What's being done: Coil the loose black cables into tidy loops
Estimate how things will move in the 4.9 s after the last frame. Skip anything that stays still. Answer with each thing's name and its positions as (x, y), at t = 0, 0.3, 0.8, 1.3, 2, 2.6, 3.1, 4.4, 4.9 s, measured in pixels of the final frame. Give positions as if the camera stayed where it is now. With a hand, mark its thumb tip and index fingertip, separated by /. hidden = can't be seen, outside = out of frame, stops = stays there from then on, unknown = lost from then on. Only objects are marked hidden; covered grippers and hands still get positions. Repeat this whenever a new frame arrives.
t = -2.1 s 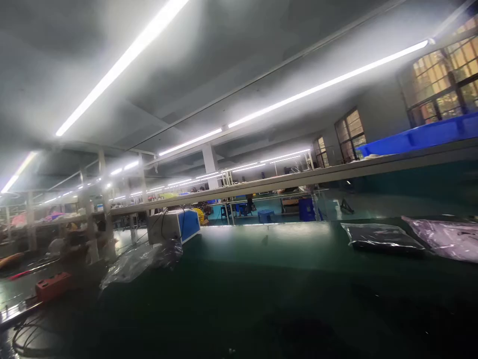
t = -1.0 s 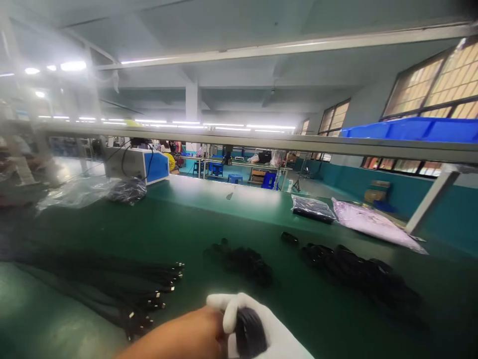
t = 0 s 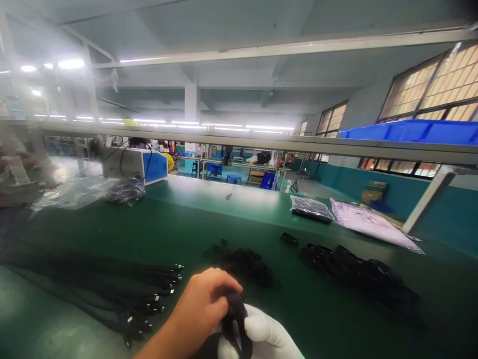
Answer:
black cable: (237, 324) (234, 324) (237, 314) (232, 308) (227, 313) (223, 317) (222, 323) hidden hidden
left hand: (225, 301)/(241, 296) (223, 300)/(238, 295) (224, 300)/(235, 285) (223, 293)/(222, 283) (212, 310)/(219, 305) (208, 304)/(225, 296) (213, 311)/(227, 285) (194, 284)/(198, 281) (105, 254)/(102, 251)
right hand: (247, 319)/(218, 318) (240, 309)/(219, 313) (228, 296)/(215, 320) (224, 325)/(221, 289) (230, 333)/(219, 302) (220, 348)/(208, 302) (239, 319)/(206, 320) unknown

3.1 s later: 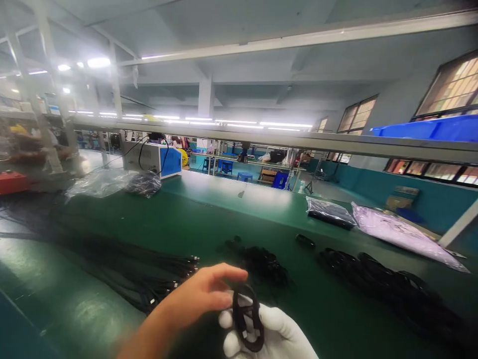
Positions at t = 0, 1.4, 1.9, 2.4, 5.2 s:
black cable: hidden hidden (122, 250) (215, 304) (254, 342)
left hand: (237, 305)/(249, 281) (212, 277)/(216, 274) (131, 240)/(128, 237) (167, 221)/(178, 216) (247, 324)/(242, 328)

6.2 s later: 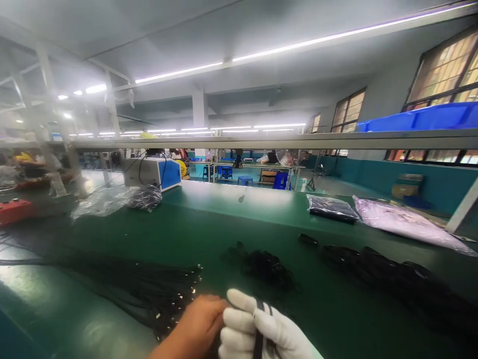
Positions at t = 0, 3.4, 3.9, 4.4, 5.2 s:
black cable: (260, 329) hidden hidden (251, 339) (244, 345)

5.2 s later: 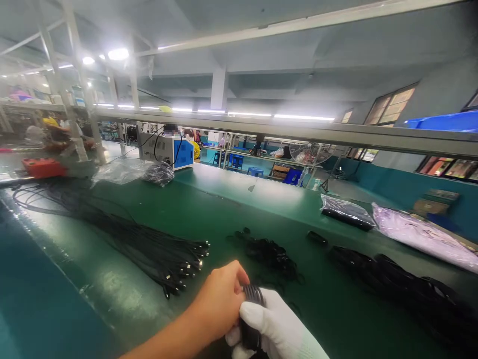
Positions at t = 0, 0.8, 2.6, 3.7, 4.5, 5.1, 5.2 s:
black cable: (252, 317) (258, 305) (281, 290) (262, 306) (288, 314) (271, 313) (269, 313)
left hand: (239, 297)/(247, 289) (236, 316)/(241, 306) (265, 293)/(256, 298) (246, 341)/(265, 292) (252, 317)/(254, 324) (252, 292)/(277, 292) (250, 289)/(271, 289)
right hand: (244, 306)/(235, 312) (248, 290)/(241, 291) (264, 281)/(267, 276) (250, 328)/(250, 276) (273, 329)/(270, 305) (274, 303)/(259, 298) (277, 285)/(262, 295)

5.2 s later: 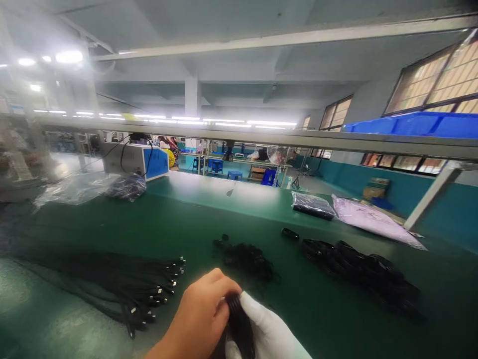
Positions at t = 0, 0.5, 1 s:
black cable: (240, 325) (233, 317) (229, 312)
left hand: (222, 303)/(243, 298) (220, 294)/(234, 292) (216, 294)/(224, 280)
right hand: (246, 294)/(234, 307) (238, 292)/(221, 306) (222, 308)/(225, 287)

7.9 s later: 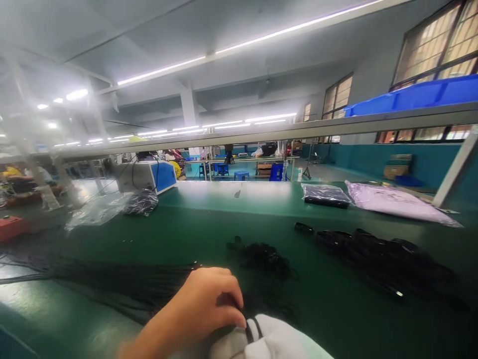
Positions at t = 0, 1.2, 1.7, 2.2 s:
black cable: (252, 330) (269, 310) (253, 320) (255, 319)
left hand: (245, 321)/(241, 317) (226, 304)/(231, 317) (248, 330)/(234, 333) (228, 315)/(232, 331)
right hand: (243, 356)/(226, 347) (274, 303)/(247, 296) (243, 334)/(231, 327) (252, 297)/(237, 291)

